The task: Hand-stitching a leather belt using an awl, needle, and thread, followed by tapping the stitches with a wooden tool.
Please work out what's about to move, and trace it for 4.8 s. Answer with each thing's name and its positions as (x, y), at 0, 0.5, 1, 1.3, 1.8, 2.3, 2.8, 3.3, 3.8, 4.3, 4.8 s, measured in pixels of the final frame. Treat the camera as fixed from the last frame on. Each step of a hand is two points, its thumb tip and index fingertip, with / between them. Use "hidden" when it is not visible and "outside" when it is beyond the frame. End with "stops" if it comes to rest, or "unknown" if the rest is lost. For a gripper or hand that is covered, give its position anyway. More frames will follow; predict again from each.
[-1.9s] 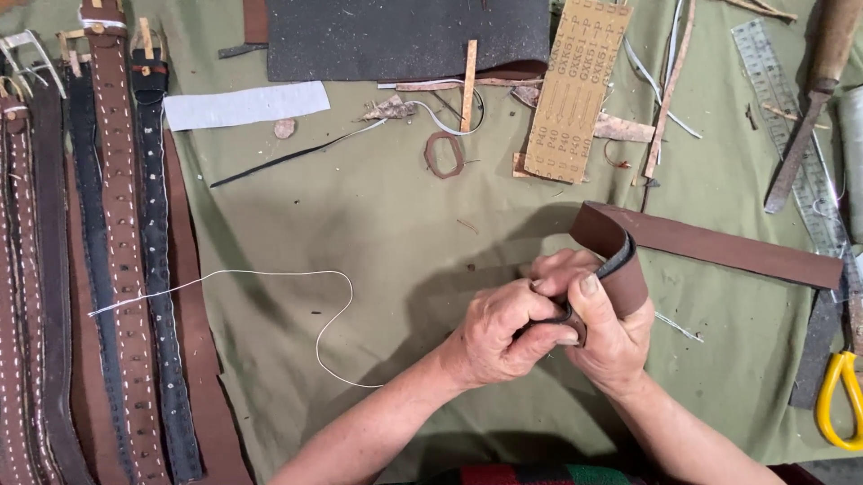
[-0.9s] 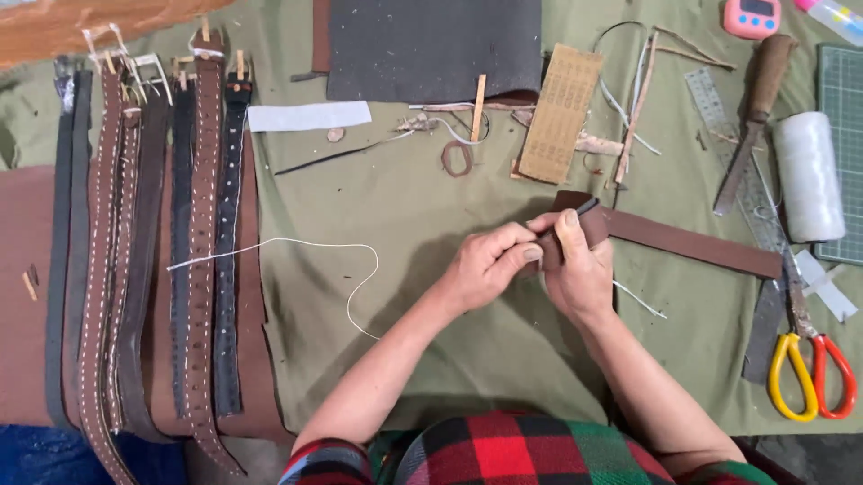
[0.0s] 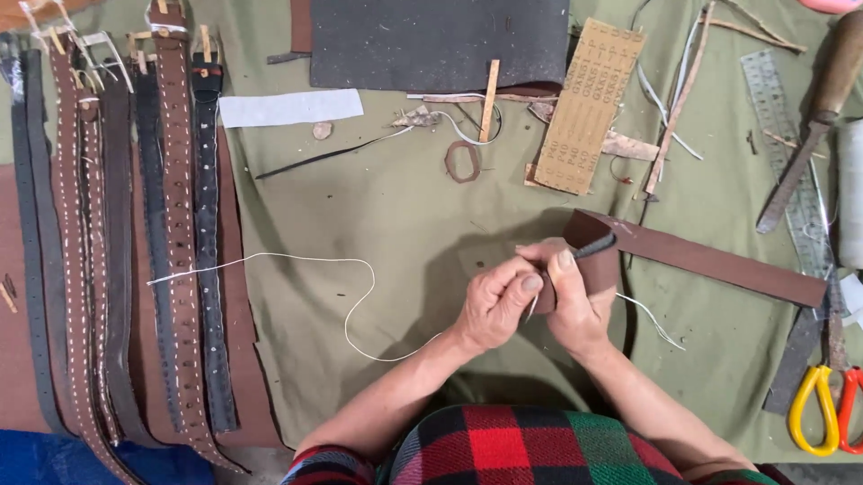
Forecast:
brown two-layer leather belt strap: (593, 226) (595, 226) (613, 265) (593, 243) (579, 224) (586, 239) (630, 289) (623, 294) (623, 290) (620, 283) (617, 280)
wooden-handled stitching awl: hidden hidden hidden hidden hidden hidden (594, 350) (566, 347) (559, 349) (562, 346) (564, 353)
white stitching thread: (351, 315) (351, 315) (351, 315) (351, 315) (351, 315) (491, 300) (503, 347) (521, 311) (508, 305) (512, 285) (500, 277)
left hand: (534, 272)/(533, 294) (541, 286)/(535, 305) (533, 297)/(530, 320) (526, 275)/(526, 297) (520, 265)/(522, 288) (498, 268)/(505, 293) (511, 355)/(529, 366) (540, 410)/(498, 359) (521, 364)/(499, 349) (509, 339)/(503, 315) (494, 326)/(499, 321)
right hand: (558, 254)/(519, 251) (576, 271)/(532, 263) (578, 279)/(531, 269) (557, 251)/(504, 250) (536, 233)/(498, 240) (534, 307)/(514, 301) (559, 345)/(580, 337) (567, 362)/(557, 339) (552, 367)/(555, 339) (559, 366)/(563, 338) (556, 369)/(562, 345)

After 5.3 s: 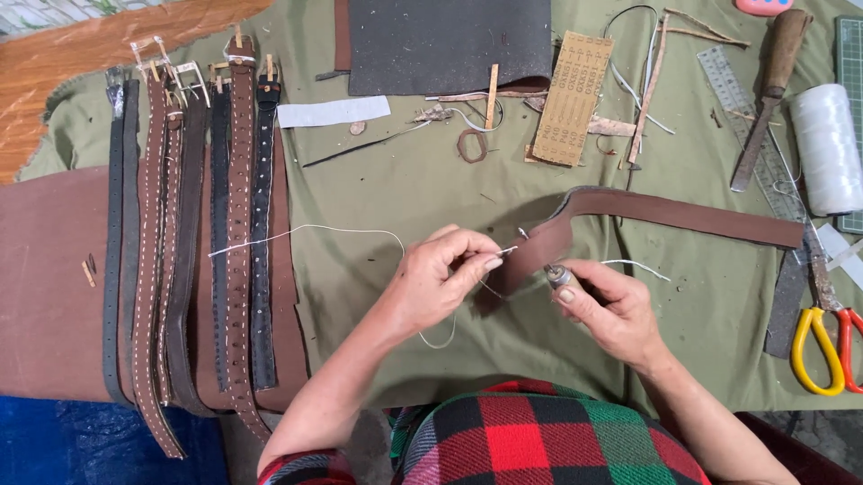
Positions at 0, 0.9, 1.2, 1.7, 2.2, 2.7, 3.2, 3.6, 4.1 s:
brown two-layer leather belt strap: (593, 201) (597, 209) (598, 216) (595, 212) (594, 209) (593, 209) (589, 207) (581, 208) (575, 209)
wooden-handled stitching awl: (558, 276) (549, 294) (552, 300) (551, 293) (553, 287) (542, 294) (549, 282) (536, 277) (536, 267)
white stitching thread: (502, 252) (497, 260) (500, 262) (503, 255) (498, 252) (492, 265) (504, 243) (495, 234) (497, 222)
left hand: (493, 256)/(498, 251) (492, 248)/(499, 244) (498, 250)/(508, 247) (491, 252)/(498, 246) (486, 257)/(489, 251) (492, 255)/(490, 253) (496, 248)/(504, 244) (483, 238)/(497, 231) (517, 244)/(491, 222)
right hand: (560, 292)/(552, 275) (560, 309)/(549, 298) (565, 310)/(550, 303) (566, 303)/(550, 293) (554, 302)/(546, 285) (545, 310)/(541, 292) (552, 298)/(541, 280) (533, 290)/(537, 272) (530, 279)/(538, 261)

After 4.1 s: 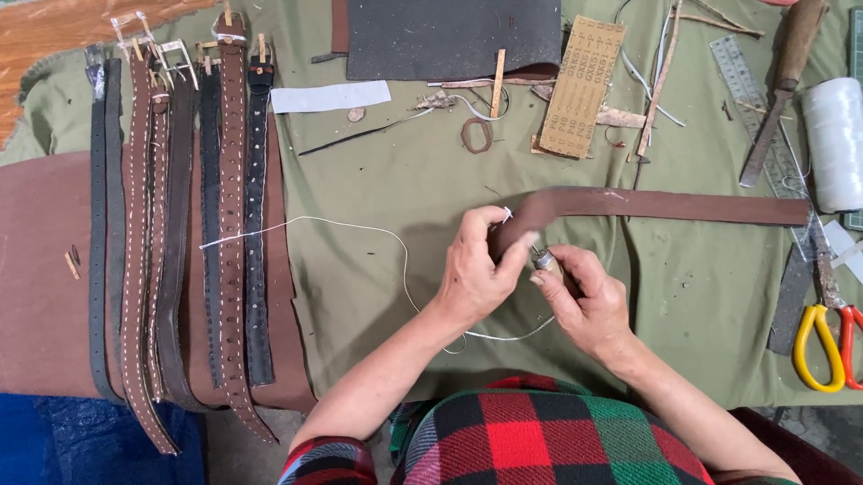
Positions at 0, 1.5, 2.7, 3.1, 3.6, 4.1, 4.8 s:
brown two-layer leather belt strap: (588, 202) (575, 229) (512, 170) (522, 181) (517, 185) stops
white stitching thread: (506, 214) (459, 350) (467, 338) (538, 255) (541, 254) (542, 253) (557, 247)
left hand: (526, 238)/(500, 215) (496, 215)/(497, 222) (489, 226)/(486, 245) (521, 248)/(513, 264) (521, 253)/(504, 272) (518, 249)/(510, 264) (505, 247)/(499, 262)
right hand: (539, 273)/(547, 255) (552, 281)/(547, 264) (564, 253)/(575, 241) (555, 248)/(560, 244) (554, 253)/(563, 247) (563, 253)/(572, 235) (582, 242)/(590, 223)

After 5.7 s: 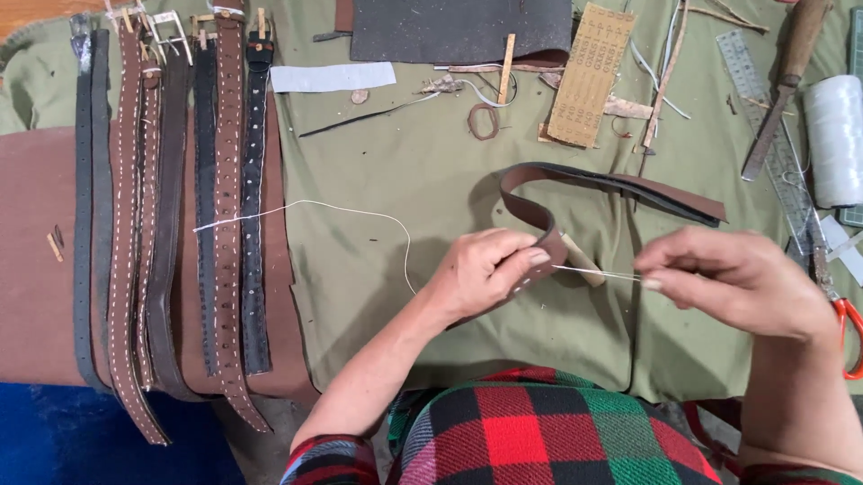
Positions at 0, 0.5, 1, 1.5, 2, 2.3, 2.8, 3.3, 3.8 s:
brown two-layer leather belt strap: (530, 171) (521, 176) (514, 173) (561, 210) (632, 182) (591, 195) (601, 189) (613, 185) (618, 216)
wooden-handled stitching awl: (572, 252) (572, 252) (572, 252) (572, 252) (572, 252) (556, 249) (643, 283) (588, 298) (608, 249)
white stitching thread: (600, 273) (572, 278) (519, 287) (464, 296) (502, 268) (510, 264) (516, 273) (519, 275) (517, 252)
left hand: (539, 253)/(522, 260) (500, 243)/(482, 257) (456, 227)/(463, 232) (441, 276)/(449, 277) (491, 239)/(493, 253) (489, 243)/(488, 250) (496, 272)/(504, 261) (508, 274)/(513, 259) (508, 259)/(523, 253)

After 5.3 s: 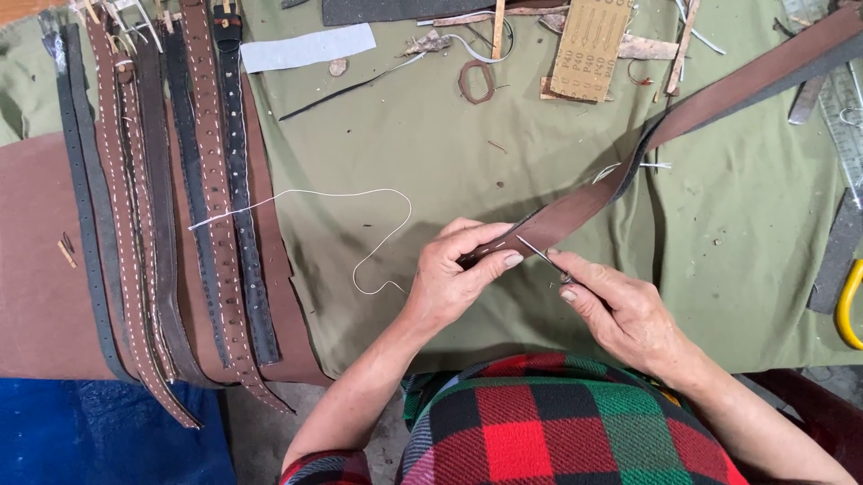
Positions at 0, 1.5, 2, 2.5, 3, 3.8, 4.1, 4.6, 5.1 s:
brown two-layer leather belt strap: (634, 151) (636, 177) (643, 175) (652, 173) (640, 196) (653, 186) (649, 186) (652, 176) (645, 172)
wooden-handled stitching awl: (566, 276) (538, 218) (564, 222) hidden hidden hidden hidden hidden hidden
white stitching thread: (378, 288) (389, 206) (398, 201) (398, 271) (516, 204) (549, 153) (547, 156) (543, 157) (534, 162)
left hand: (518, 258)/(511, 224) (530, 211)/(538, 201) (531, 211)/(543, 204) (529, 255)/(520, 246) (525, 217)/(532, 247) (556, 163)/(564, 180) (565, 160)/(573, 165) (554, 159)/(568, 166) (537, 170)/(552, 185)
right hand: (563, 290)/(549, 254) (527, 224)/(527, 207) (588, 172)/(516, 192) (565, 163)/(516, 209) (560, 178)/(516, 243) (589, 146)/(545, 201) (590, 159)/(549, 201) (580, 164)/(533, 176) (575, 168)/(524, 165)

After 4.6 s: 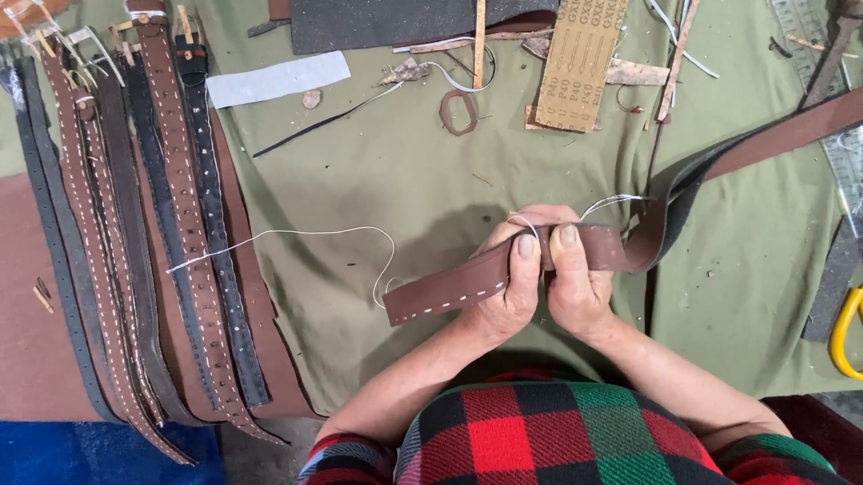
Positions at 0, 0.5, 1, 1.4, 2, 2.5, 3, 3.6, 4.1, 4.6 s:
brown two-layer leather belt strap: (641, 245) (634, 236) (647, 254) (651, 283) (643, 260) (627, 231) (625, 229) (647, 275) (629, 262) (610, 258)
white stitching thread: (526, 222) (517, 221) (520, 233) (521, 241) (512, 234) (494, 214) (498, 208) (506, 262) (501, 247) (475, 230)
left hand: (536, 228)/(552, 229) (520, 232)/(537, 243) (531, 230)/(558, 228) (517, 249)/(534, 263) (529, 240)/(550, 242) (502, 224)/(522, 242) (505, 207)/(530, 238) (531, 258)/(545, 270) (514, 252)/(533, 276) (480, 222)/(498, 269)
right hand: (564, 226)/(516, 232) (560, 228)/(508, 217) (569, 233)/(514, 232) (560, 244)/(504, 249) (549, 231)/(511, 249) (535, 219)/(496, 214) (545, 221)/(498, 206) (540, 249)/(507, 265) (530, 246)/(499, 242) (521, 236)/(513, 257)

